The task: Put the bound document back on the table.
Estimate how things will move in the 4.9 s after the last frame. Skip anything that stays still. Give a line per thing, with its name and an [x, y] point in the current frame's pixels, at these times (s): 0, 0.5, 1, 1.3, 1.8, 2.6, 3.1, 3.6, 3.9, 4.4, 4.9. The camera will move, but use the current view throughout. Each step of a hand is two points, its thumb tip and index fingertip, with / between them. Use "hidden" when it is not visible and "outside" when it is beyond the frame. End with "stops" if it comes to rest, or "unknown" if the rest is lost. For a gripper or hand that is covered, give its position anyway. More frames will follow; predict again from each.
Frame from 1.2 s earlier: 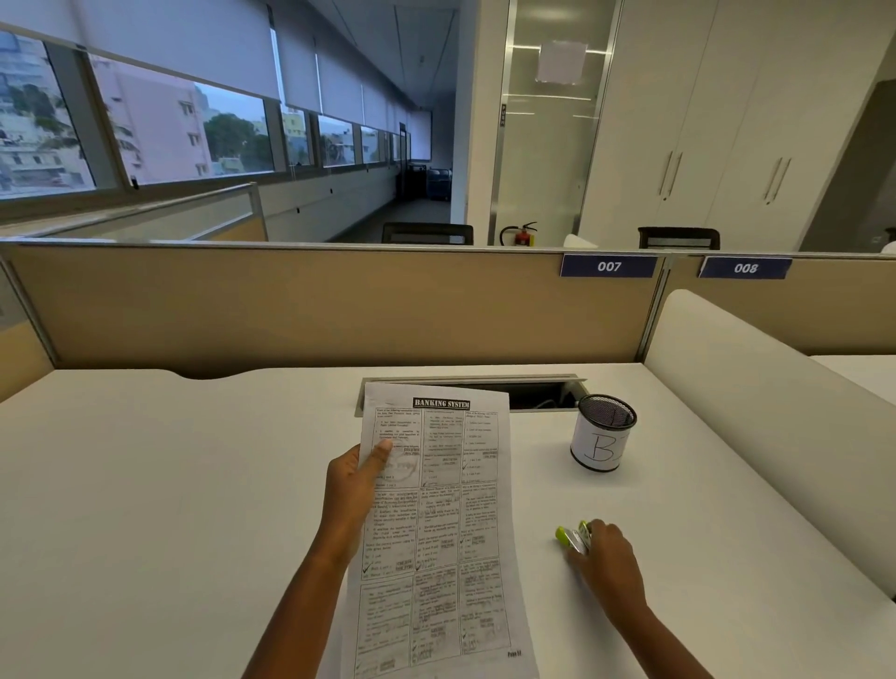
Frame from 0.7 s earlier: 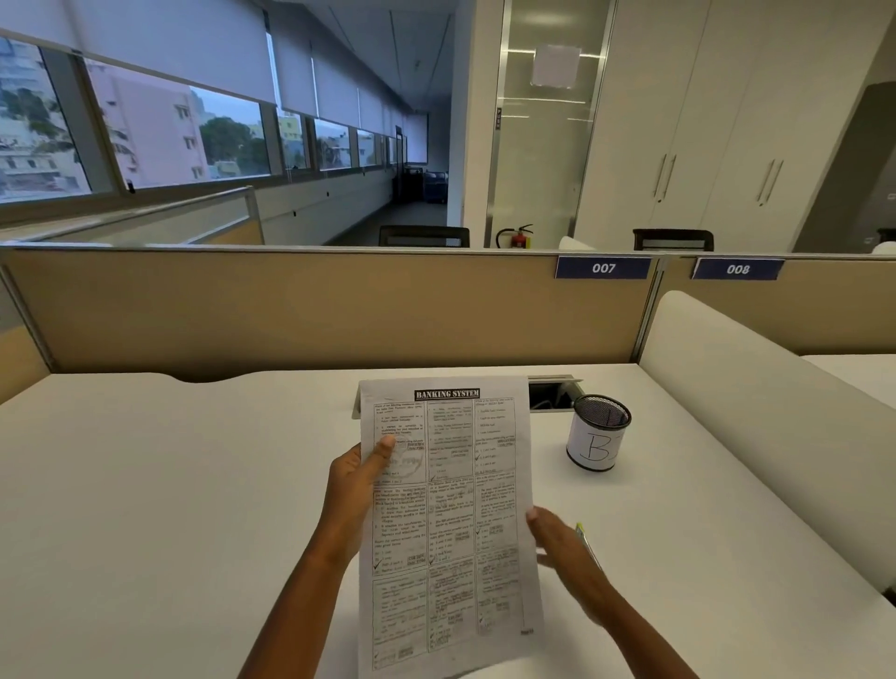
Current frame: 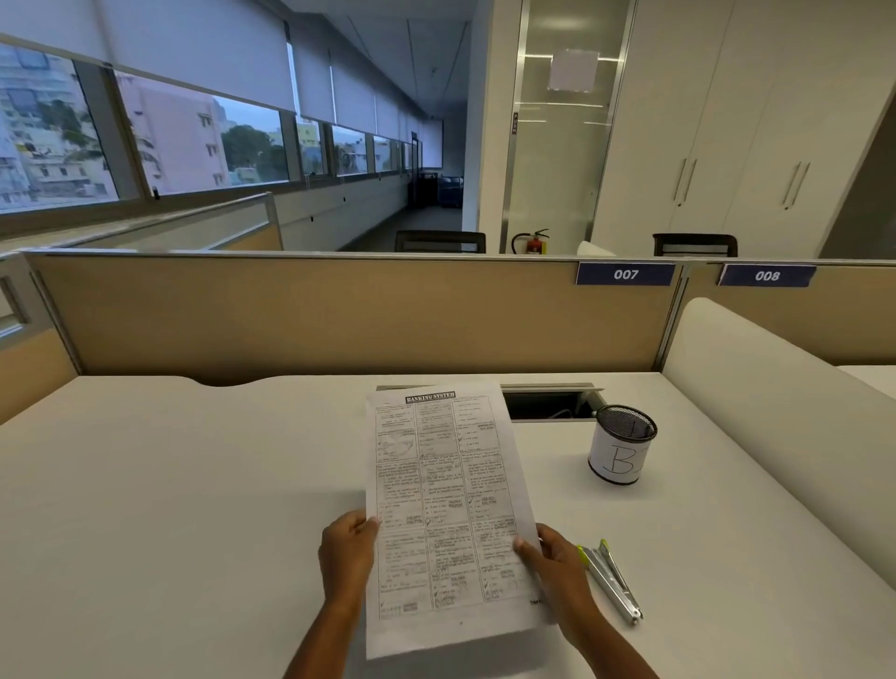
printed paper document: [448, 504] [352, 484] [303, 466] [307, 449] [315, 430] stops
green and silver stapler: [610, 581] [610, 581] [610, 581] [610, 581] [610, 581] [610, 581] [610, 581] [543, 537] [431, 476] [381, 448] [381, 447]
left hand: [374, 522]/[382, 537] [283, 490]/[288, 496] [237, 477]/[237, 474] [246, 459]/[256, 455] [268, 447]/[264, 439] [325, 456]/[319, 474] [382, 510]/[369, 546] [364, 494]/[352, 530] [351, 473]/[340, 504] [337, 461]/[335, 490] [336, 462]/[331, 488]
right hand: [516, 545]/[508, 538] [412, 481]/[414, 477] [350, 469]/[366, 457] [351, 458]/[363, 446] [353, 441]/[364, 438] [436, 486]/[431, 470] [568, 556]/[580, 526] [529, 525]/[527, 511] [424, 463]/[420, 458] [375, 443]/[378, 434] [373, 439]/[393, 421]

